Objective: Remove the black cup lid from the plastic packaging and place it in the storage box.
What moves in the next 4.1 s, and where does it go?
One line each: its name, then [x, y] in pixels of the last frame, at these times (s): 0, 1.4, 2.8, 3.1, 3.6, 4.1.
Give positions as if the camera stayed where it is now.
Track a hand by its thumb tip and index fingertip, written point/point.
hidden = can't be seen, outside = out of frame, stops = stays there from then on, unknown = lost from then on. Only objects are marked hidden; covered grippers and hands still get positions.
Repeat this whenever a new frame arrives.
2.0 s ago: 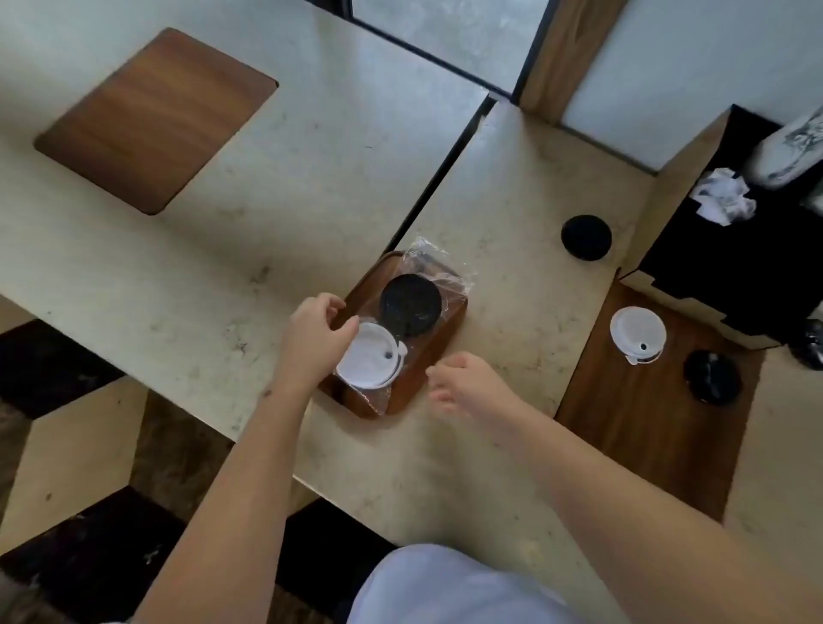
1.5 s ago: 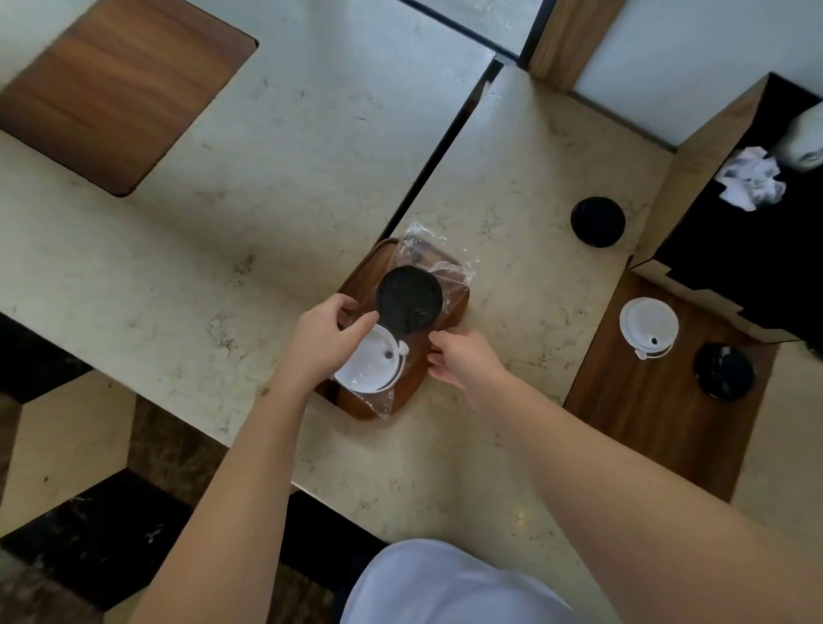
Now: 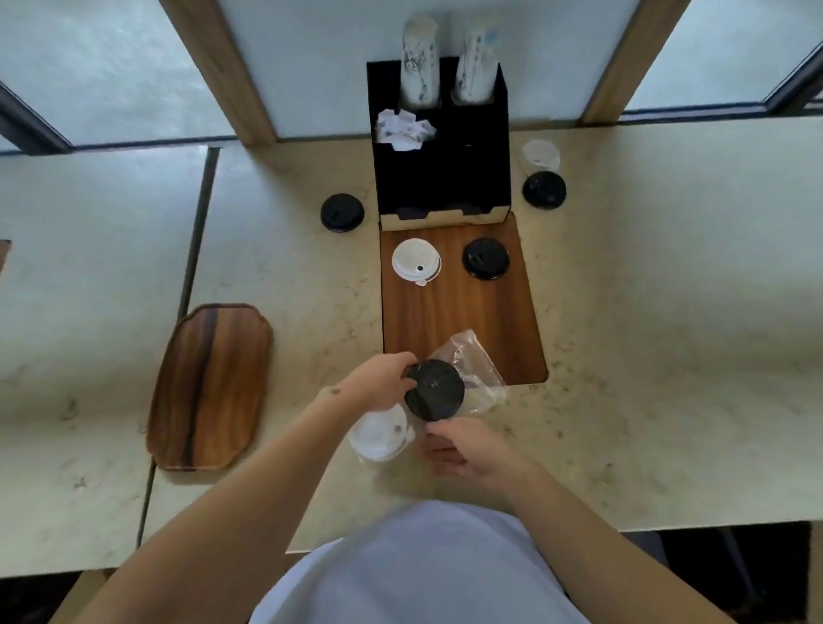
white cup lid: [379, 431] [364, 417] stops
left hand: [411, 378]/[415, 374] [378, 442]/[378, 390] [430, 448]/[446, 394] stops
right hand: [425, 429]/[421, 434] [441, 435]/[409, 395] [509, 396]/[505, 406] [524, 406]/[521, 415] [495, 344]/[498, 351] [497, 348]/[501, 355]

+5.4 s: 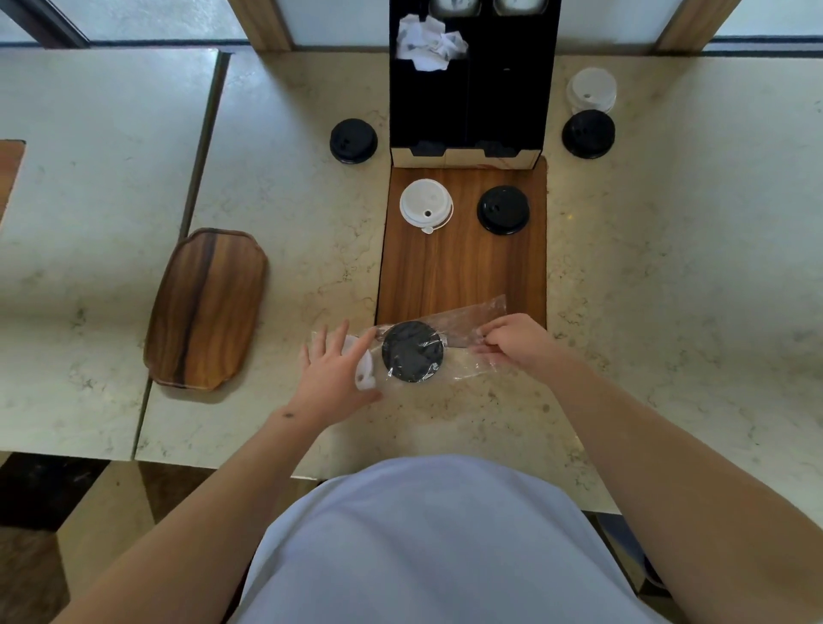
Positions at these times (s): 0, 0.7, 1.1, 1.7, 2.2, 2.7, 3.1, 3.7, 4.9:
clear plastic bag: [437, 345] [434, 351] [435, 353] [422, 351] [426, 330] [420, 317] stops
black cup lid: [411, 351] [417, 356] [420, 356] [456, 352] [521, 304] [475, 259] [438, 221] [431, 143] [426, 120]
white cup lid: [356, 364] [373, 362] [375, 361] [376, 360] [373, 361] [364, 367] [357, 372] stops
left hand: [386, 390]/[371, 324] [392, 391]/[386, 331] [392, 389]/[388, 331] [395, 388]/[388, 330] [398, 382]/[375, 334] [411, 331]/[361, 287] [428, 199]/[421, 210] [419, 150]/[408, 139] [399, 68]/[423, 115]
right hand: [491, 343]/[477, 342] [443, 353]/[437, 348] [438, 353]/[436, 350] [474, 352]/[480, 350] [535, 302]/[536, 313] [485, 269]/[496, 253] [453, 258]/[455, 202] [444, 154]/[458, 130] [448, 84]/[453, 127]

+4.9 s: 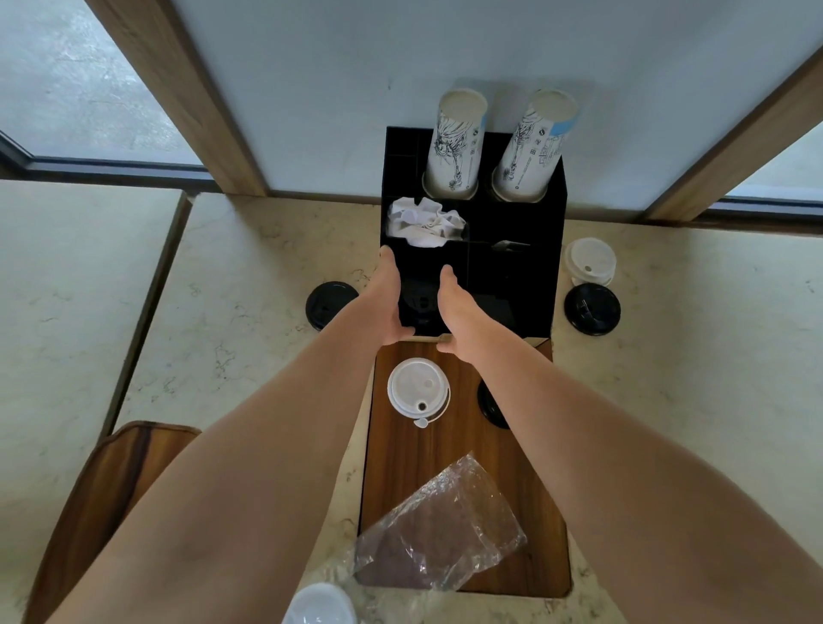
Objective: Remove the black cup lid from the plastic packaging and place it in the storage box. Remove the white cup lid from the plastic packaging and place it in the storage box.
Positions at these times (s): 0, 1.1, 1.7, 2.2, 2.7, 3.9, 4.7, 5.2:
clear plastic bag: [418, 540] [390, 567] outside outside outside outside [391, 581] [298, 538]
white cup lid: [320, 607] [318, 608] [371, 613] outside outside [425, 589] [474, 586] [449, 551]
left hand: [390, 248]/[415, 284] outside/[249, 622] outside outside outside outside [262, 620]/[268, 622] outside
right hand: [446, 268]/[448, 297] [489, 543]/[469, 538] outside outside outside outside outside outside/[467, 616]

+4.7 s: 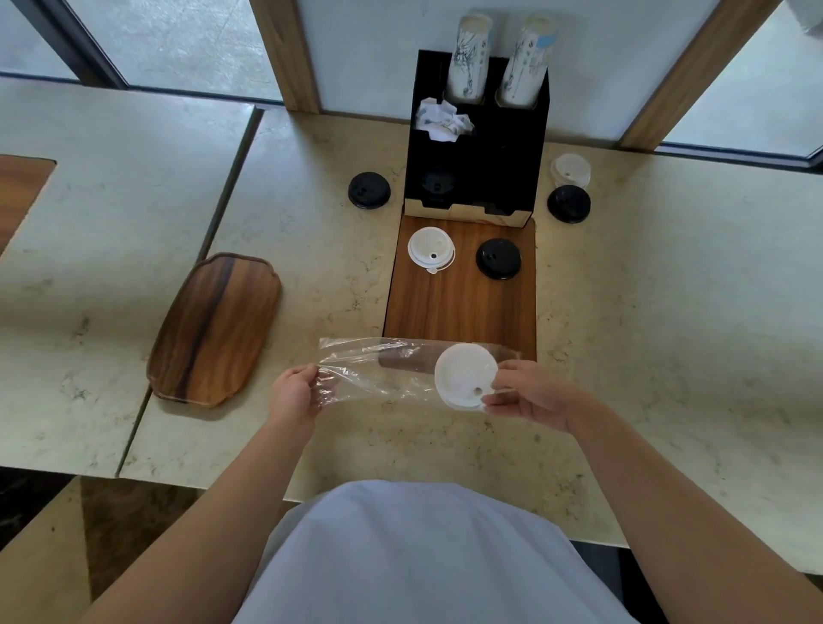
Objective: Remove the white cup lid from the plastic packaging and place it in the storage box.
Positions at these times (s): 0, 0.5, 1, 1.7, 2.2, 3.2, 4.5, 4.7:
clear plastic bag: [405, 371] [341, 341] [310, 330] [291, 318] stops
white cup lid: [465, 376] [450, 353] [450, 354] [450, 321] [451, 308] [467, 289] [492, 213] [490, 216]
left hand: [315, 371]/[321, 370] [287, 398]/[290, 400] [287, 398]/[288, 397] [433, 323]/[428, 316] [452, 276]/[447, 291] [458, 251]/[454, 250] [497, 138]/[503, 169] [495, 141]/[507, 167]
right hand: [490, 388]/[481, 380] [462, 375]/[460, 369] [461, 376]/[457, 368] [467, 327]/[462, 324] [456, 310]/[473, 286] [494, 271]/[498, 258] [518, 159]/[508, 184] [518, 160]/[505, 183]

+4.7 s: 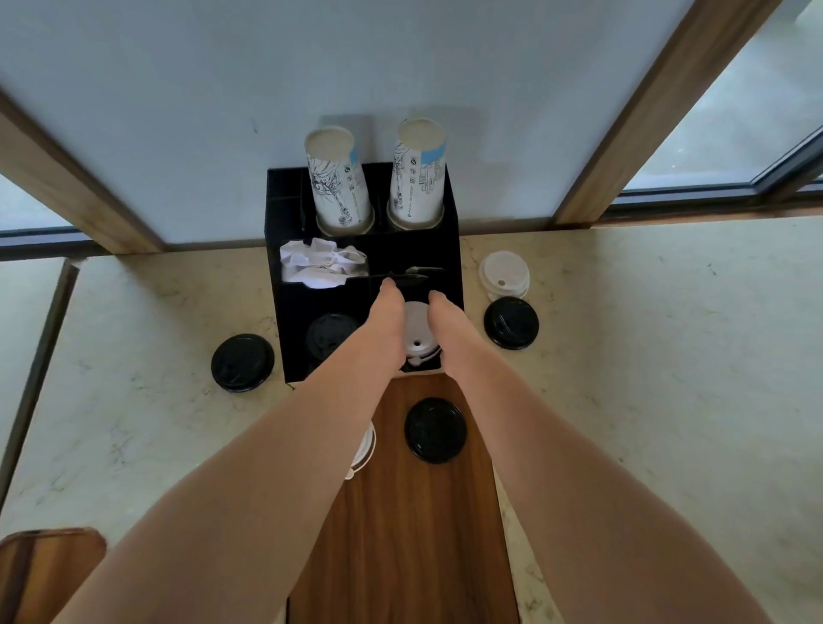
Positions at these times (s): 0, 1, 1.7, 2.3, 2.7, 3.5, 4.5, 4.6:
white cup lid: [364, 445] [341, 435] [349, 426] [402, 348] [401, 340] [395, 413] hidden hidden
white cup lid: [504, 274] [504, 274] [504, 274] [504, 274] [498, 267] [402, 375] stops
left hand: [395, 278]/[420, 305] [308, 449]/[302, 433] [334, 418]/[326, 419] [385, 308]/[406, 298] [373, 310]/[411, 302] [368, 341]/[417, 343] [360, 334]/[409, 326] [361, 331]/[408, 320]
right hand: [433, 294]/[424, 315] [372, 430]/[375, 406] [365, 416]/[375, 408] [498, 279]/[533, 259] [477, 282]/[517, 253] [380, 395]/[397, 333] [364, 408]/[414, 332] [365, 409]/[413, 334]

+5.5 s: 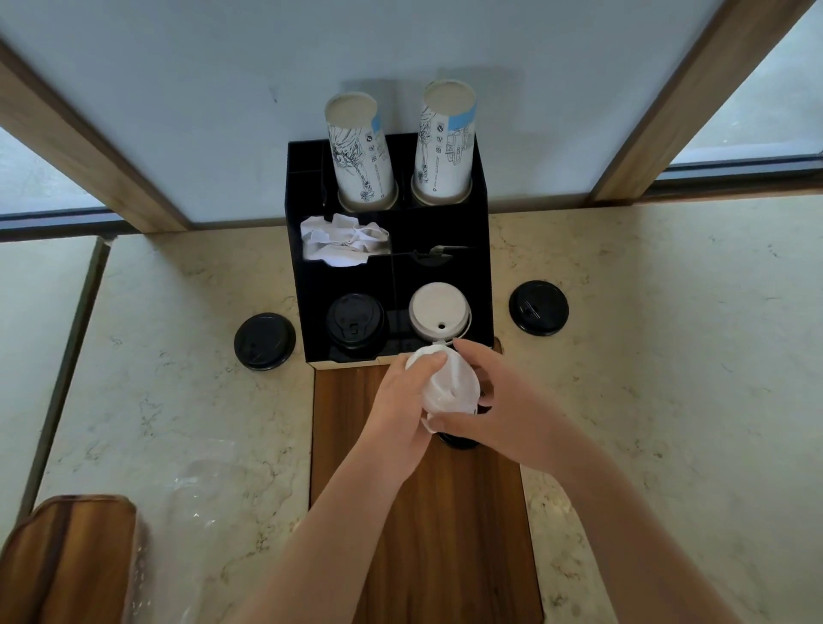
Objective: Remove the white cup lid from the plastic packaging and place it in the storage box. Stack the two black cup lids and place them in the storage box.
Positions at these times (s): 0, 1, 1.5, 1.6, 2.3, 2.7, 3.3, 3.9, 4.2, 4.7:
white cup lid: [445, 383] [432, 310] [429, 310] [430, 309] [428, 310] [441, 312] stops
black cup lid: [458, 439] [458, 439] [458, 439] [458, 439] [458, 439] [458, 439] [465, 416] [442, 376] [441, 361] [441, 444]
black cup lid: [538, 308] [538, 308] [538, 308] [538, 308] [538, 308] [538, 308] [538, 308] [538, 308] [535, 305] [505, 452]
left hand: [444, 357]/[442, 352] [418, 355]/[407, 338] [422, 343]/[425, 319] [422, 344]/[425, 320] [431, 341]/[439, 328] [407, 401]/[407, 383] [446, 409]/[443, 403] [427, 380]/[431, 373] [418, 367]/[427, 358] [414, 418]/[436, 403]
right hand: [426, 421]/[444, 343] [442, 337]/[430, 272] [439, 339]/[434, 278] [442, 340]/[437, 283] [437, 344]/[431, 276] [458, 315]/[469, 278] [482, 419]/[497, 386] [527, 328]/[580, 292] [511, 329]/[561, 277] [462, 466]/[498, 374]

